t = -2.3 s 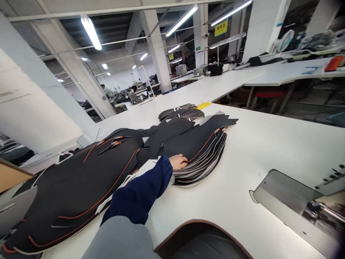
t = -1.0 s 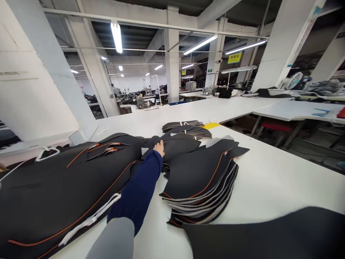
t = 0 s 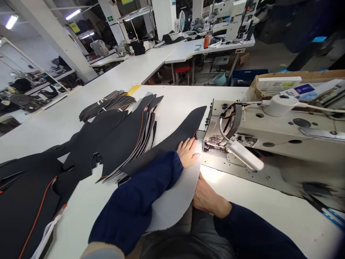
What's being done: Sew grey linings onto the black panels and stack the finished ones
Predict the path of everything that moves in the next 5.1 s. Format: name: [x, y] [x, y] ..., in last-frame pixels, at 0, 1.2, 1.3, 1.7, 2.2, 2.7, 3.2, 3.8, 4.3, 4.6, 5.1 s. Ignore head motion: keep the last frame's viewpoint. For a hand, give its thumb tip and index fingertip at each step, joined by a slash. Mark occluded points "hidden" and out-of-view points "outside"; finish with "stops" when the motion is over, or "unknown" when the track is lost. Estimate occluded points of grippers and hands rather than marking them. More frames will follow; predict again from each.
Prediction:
black panel with orange piping: [170, 144] [179, 143] [179, 143] [177, 143] [172, 154] [175, 144] [176, 140] [178, 131] [178, 126] [178, 125] [175, 124]
grey lining piece: [175, 198] [180, 194] [180, 194] [181, 197] [188, 164] [192, 151] [193, 148] [193, 141] [194, 137] [194, 135] [193, 129]
left hand: [199, 154]/[197, 141] [203, 159]/[206, 150] [203, 159]/[206, 150] [207, 161]/[206, 150] [198, 191]/[203, 171] [202, 172]/[203, 161] [201, 169]/[203, 165] [196, 168]/[201, 163] [195, 168]/[201, 162] [198, 168]/[199, 163] [200, 163]/[201, 162]
right hand: [189, 192]/[184, 190] [193, 196]/[194, 191] [193, 196]/[193, 190] [193, 207]/[191, 196] [190, 225]/[186, 206] [198, 201]/[193, 188] [192, 202]/[187, 189] [192, 189]/[189, 182] [190, 186]/[187, 182] [192, 185]/[187, 186] [195, 179]/[191, 180]

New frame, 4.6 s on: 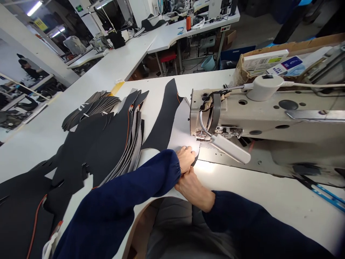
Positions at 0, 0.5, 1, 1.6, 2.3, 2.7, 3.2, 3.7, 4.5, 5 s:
black panel with orange piping: [164, 121] [161, 121] [159, 121] [158, 126] [157, 125] [157, 124] [156, 123] [153, 121] [150, 127] hidden
grey lining piece: [181, 129] [180, 124] [178, 122] [175, 119] [174, 117] [174, 117] [174, 113] [172, 111] [169, 118] hidden
left hand: [190, 163]/[191, 158] [191, 157]/[193, 155] [191, 157]/[190, 156] [195, 156]/[195, 150] [191, 154]/[192, 153] [192, 155]/[193, 154] [194, 147]/[196, 147] [198, 145]/[198, 147] [192, 151]/[191, 151] unknown
right hand: [185, 182]/[181, 183] [188, 175]/[185, 176] [189, 168]/[184, 160] [194, 165]/[190, 159] [199, 159]/[196, 153] [202, 158]/[199, 155] [202, 155]/[198, 152] [203, 155]/[198, 152] [212, 154]/[209, 143] unknown

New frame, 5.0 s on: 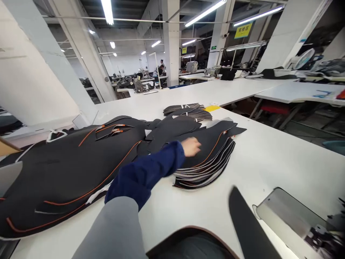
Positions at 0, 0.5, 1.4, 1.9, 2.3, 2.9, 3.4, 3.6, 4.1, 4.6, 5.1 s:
black panel with orange piping: [202, 146] [202, 146] [207, 209] [252, 189] [259, 201] [265, 202] [270, 203] [266, 204] [264, 205] [255, 201] [263, 198]
grey lining piece: [172, 129] [177, 127] [241, 132] [208, 252] [220, 258] outside outside outside outside [262, 222] [272, 222]

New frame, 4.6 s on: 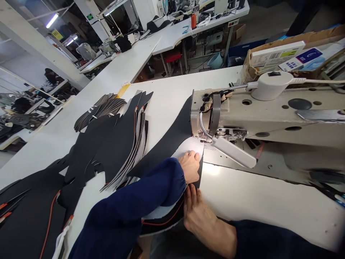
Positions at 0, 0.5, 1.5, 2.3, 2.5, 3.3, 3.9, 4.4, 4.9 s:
black panel with orange piping: [164, 146] [167, 139] [168, 126] [164, 123] [164, 121] [162, 123] stops
grey lining piece: [182, 150] [185, 145] [184, 136] [184, 125] [183, 123] [181, 120] stops
left hand: [194, 172]/[197, 159] [195, 168]/[197, 158] [193, 165]/[196, 159] [196, 156]/[198, 155] [194, 159]/[198, 155] [196, 157]/[200, 151] [193, 159]/[197, 153] stops
right hand: [185, 210]/[183, 194] [187, 209]/[182, 194] [192, 186]/[189, 185] [190, 175]/[187, 170] [191, 172]/[186, 165] [195, 171]/[190, 164] [199, 163]/[194, 155] [202, 161]/[197, 158] [203, 160]/[198, 158]

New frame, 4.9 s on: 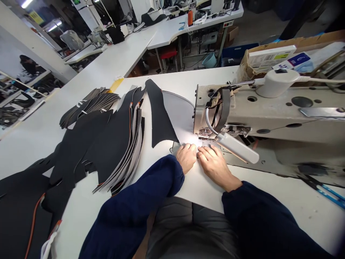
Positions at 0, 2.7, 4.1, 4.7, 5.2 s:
black panel with orange piping: [113, 137] [113, 137] [173, 127] [165, 139] [165, 138]
grey lining piece: [86, 130] [74, 134] [141, 204] [167, 200] [167, 198]
left hand: [193, 154]/[195, 150] [91, 144]/[74, 140] [165, 181]/[164, 173] [185, 156]/[191, 146] [189, 153]/[194, 144]
right hand: [202, 156]/[197, 154] [138, 151]/[130, 149] [176, 195]/[171, 181] [181, 193]/[180, 190] [184, 193]/[183, 189]

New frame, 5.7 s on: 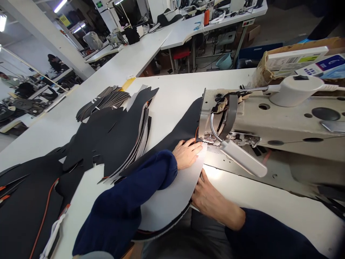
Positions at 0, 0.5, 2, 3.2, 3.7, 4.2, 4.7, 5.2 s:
black panel with orange piping: [174, 137] [170, 146] [172, 129] [171, 118] [168, 117] [166, 119] stops
grey lining piece: [170, 196] [167, 210] [188, 141] [188, 129] [187, 124] [184, 122] [183, 119] [183, 117]
left hand: [197, 155]/[203, 147] [196, 181]/[199, 163] [197, 166]/[200, 160] [194, 163]/[197, 161] [198, 157]/[200, 157] [198, 161]/[199, 160] unknown
right hand: [190, 196]/[189, 192] [186, 219]/[181, 200] [190, 194]/[186, 185] [189, 183]/[186, 184] [191, 174]/[188, 172] [195, 175]/[190, 167] [198, 170]/[195, 161] [204, 164]/[200, 156]

